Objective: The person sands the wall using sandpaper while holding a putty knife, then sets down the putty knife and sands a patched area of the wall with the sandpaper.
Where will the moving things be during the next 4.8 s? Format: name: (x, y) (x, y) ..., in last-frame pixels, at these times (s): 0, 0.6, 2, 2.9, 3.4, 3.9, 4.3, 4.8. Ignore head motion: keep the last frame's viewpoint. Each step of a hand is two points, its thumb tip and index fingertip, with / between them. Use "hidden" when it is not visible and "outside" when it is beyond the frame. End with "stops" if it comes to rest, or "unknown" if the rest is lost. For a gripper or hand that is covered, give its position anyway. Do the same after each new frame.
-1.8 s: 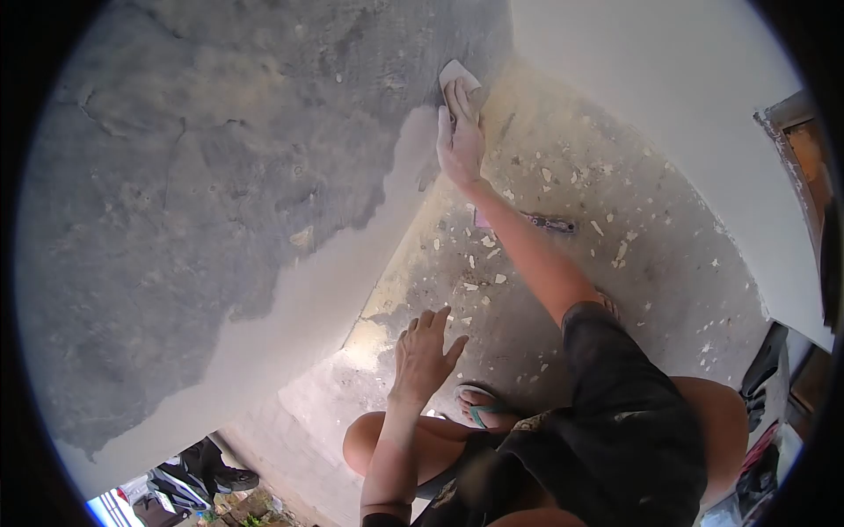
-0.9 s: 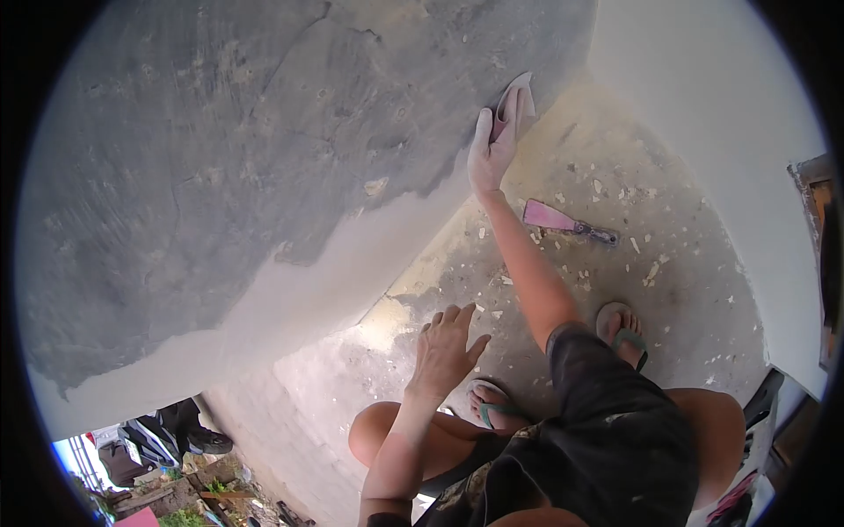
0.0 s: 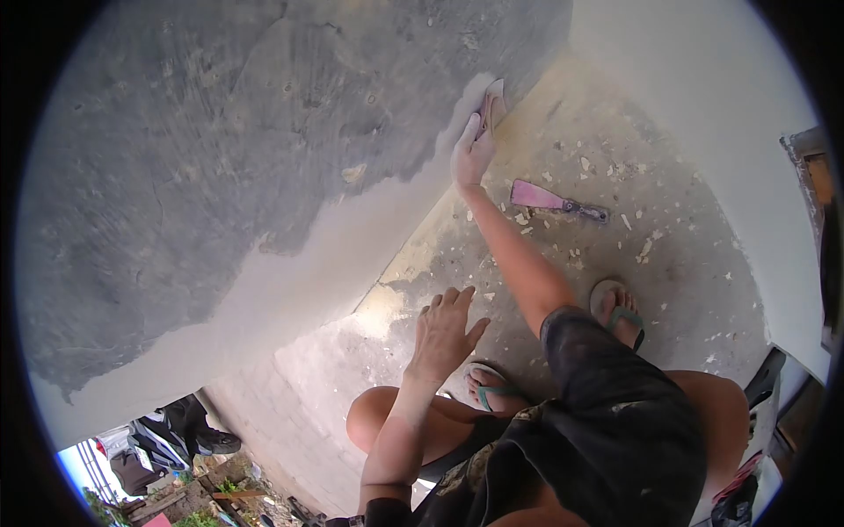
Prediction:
folded sheet of sandpaper: (492, 104) (474, 98) (483, 131) (471, 146) (470, 144) (470, 148) (482, 129) (466, 138)
left hand: (485, 322)/(472, 289) (487, 324)/(475, 292) (491, 316)/(480, 282) (490, 314)/(479, 281) (480, 321)/(468, 289) (489, 312)/(478, 278) (496, 305)/(485, 272) (484, 313)/(473, 281)
right hand: (468, 116)/(477, 95) (468, 119)/(472, 95) (472, 138)/(481, 120) (459, 158)/(464, 137) (461, 151)/(468, 131) (467, 148)/(474, 128) (471, 135)/(481, 115) (456, 148)/(464, 127)

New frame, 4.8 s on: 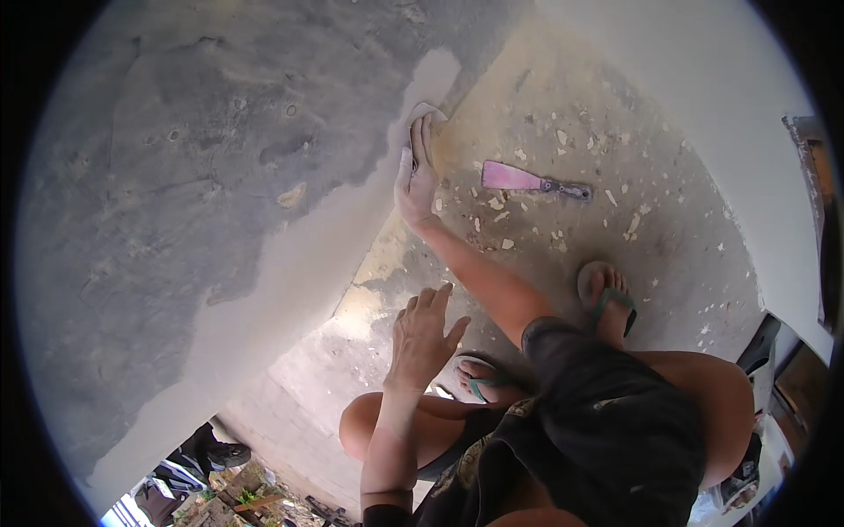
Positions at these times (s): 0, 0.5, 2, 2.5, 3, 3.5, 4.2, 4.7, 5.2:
folded sheet of sandpaper: (423, 125) (429, 125) (449, 76) (456, 56) (464, 35) (485, 21) (417, 93) (453, 46) (448, 68)
right hand: (413, 138)/(420, 112) (416, 138)/(423, 111) (436, 95)/(443, 70) (439, 81)/(439, 59) (446, 60)/(448, 36) (465, 43)/(469, 20) (412, 107)/(415, 75) (438, 78)/(446, 50) (431, 90)/(438, 64)

